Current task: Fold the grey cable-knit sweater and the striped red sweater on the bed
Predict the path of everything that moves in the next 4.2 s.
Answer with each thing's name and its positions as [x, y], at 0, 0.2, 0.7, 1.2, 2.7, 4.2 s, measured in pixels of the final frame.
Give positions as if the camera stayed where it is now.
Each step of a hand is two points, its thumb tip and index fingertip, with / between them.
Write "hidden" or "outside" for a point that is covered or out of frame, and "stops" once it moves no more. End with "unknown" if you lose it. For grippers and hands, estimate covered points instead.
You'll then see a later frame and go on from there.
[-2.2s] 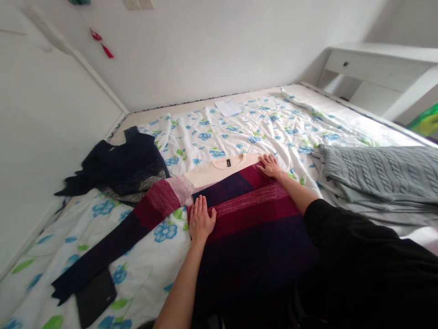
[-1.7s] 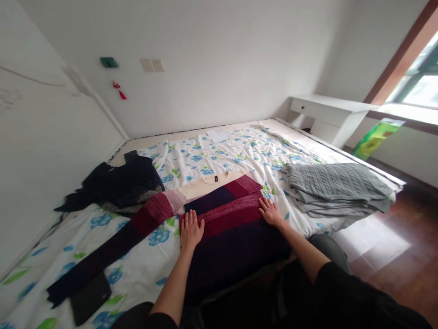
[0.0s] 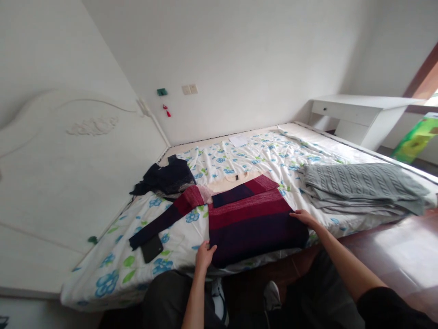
left hand: [215, 244]/[213, 242] [219, 249]/[214, 249] [174, 221]/[173, 222] [166, 195]/[166, 191] [219, 211]/[218, 208] [214, 203]/[215, 202]
right hand: [287, 215]/[292, 218] [291, 214]/[294, 218] [291, 215]/[294, 214] [290, 214]/[293, 211] [282, 189]/[287, 186] [270, 184]/[270, 181]

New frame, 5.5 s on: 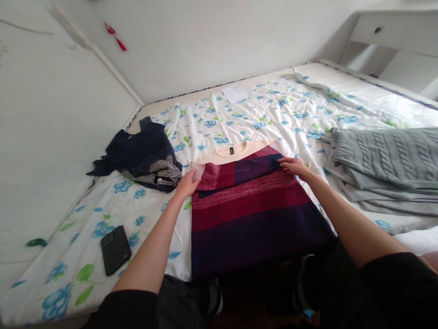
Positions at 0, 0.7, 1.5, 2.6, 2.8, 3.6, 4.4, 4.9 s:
left hand: [199, 178]/[198, 170] [198, 164]/[195, 166] [205, 174]/[203, 172] [201, 188]/[203, 188] [205, 188]/[203, 190] [204, 193]/[203, 190] unknown
right hand: [278, 166]/[277, 162] [276, 162]/[273, 157] [279, 163]/[277, 160] [281, 162]/[277, 159] [281, 162]/[277, 160] [285, 162]/[280, 160] [284, 164]/[280, 161] [286, 158]/[290, 155]

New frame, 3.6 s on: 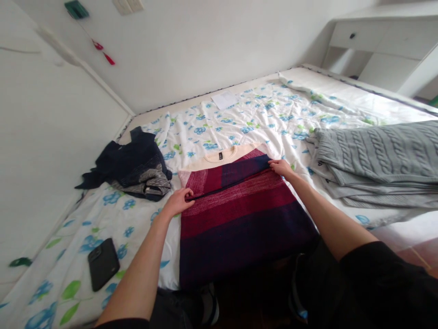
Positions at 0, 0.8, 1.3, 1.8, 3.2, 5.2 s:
right hand: [271, 165]/[268, 163] [271, 167]/[268, 164] [273, 161]/[277, 158] [274, 165]/[273, 159] [264, 169]/[264, 169] [270, 164]/[273, 167]

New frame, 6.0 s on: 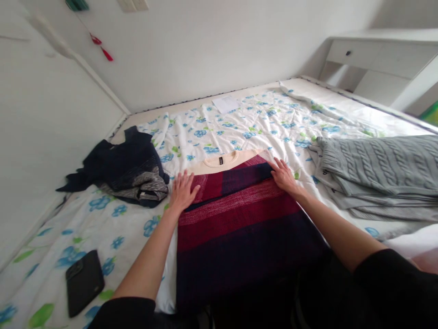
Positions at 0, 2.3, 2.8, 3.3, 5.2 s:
striped red, navy and cream sweater: [237, 213] [238, 236] [238, 231] [236, 226] [239, 215]
left hand: [198, 185]/[193, 174] [188, 281]/[170, 297] [185, 276]/[164, 284] [191, 229]/[175, 238] [188, 183]/[189, 181]
right hand: [271, 174]/[266, 163] [295, 231]/[307, 234] [298, 226]/[306, 227] [281, 204]/[285, 207] [263, 162]/[265, 161]

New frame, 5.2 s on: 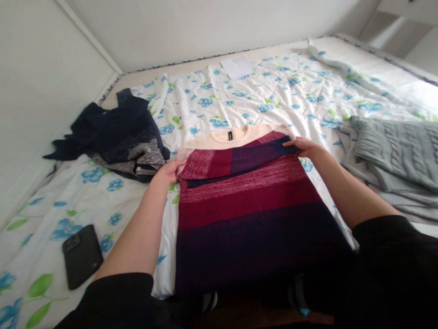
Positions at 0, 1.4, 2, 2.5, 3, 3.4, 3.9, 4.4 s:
striped red, navy and cream sweater: [246, 199] [243, 221] [246, 227] [248, 227] [247, 223] [247, 222] [247, 219] [246, 216]
left hand: [190, 159]/[190, 156] [182, 263]/[174, 248] [183, 268]/[170, 256] [176, 258]/[168, 246] [218, 269]/[216, 262] [224, 271]/[227, 265] [226, 277]/[224, 270] [228, 271]/[225, 270]

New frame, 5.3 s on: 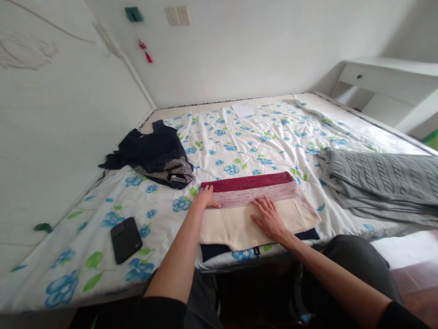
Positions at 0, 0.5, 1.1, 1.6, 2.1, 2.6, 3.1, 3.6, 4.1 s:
left hand: [219, 208]/[213, 185] [218, 208]/[214, 187] [220, 207]/[214, 184] [220, 206]/[212, 184] [218, 205]/[211, 184] [218, 205]/[212, 184] [219, 204]/[212, 183] [225, 199]/[221, 185] [216, 195]/[217, 193]
right hand: [252, 216]/[250, 202] [212, 196]/[210, 185] [273, 186]/[270, 178] [282, 175]/[289, 170] [290, 172]/[292, 177] [285, 179]/[290, 183] [288, 181]/[295, 185] [279, 176]/[280, 170] [223, 183]/[225, 178]

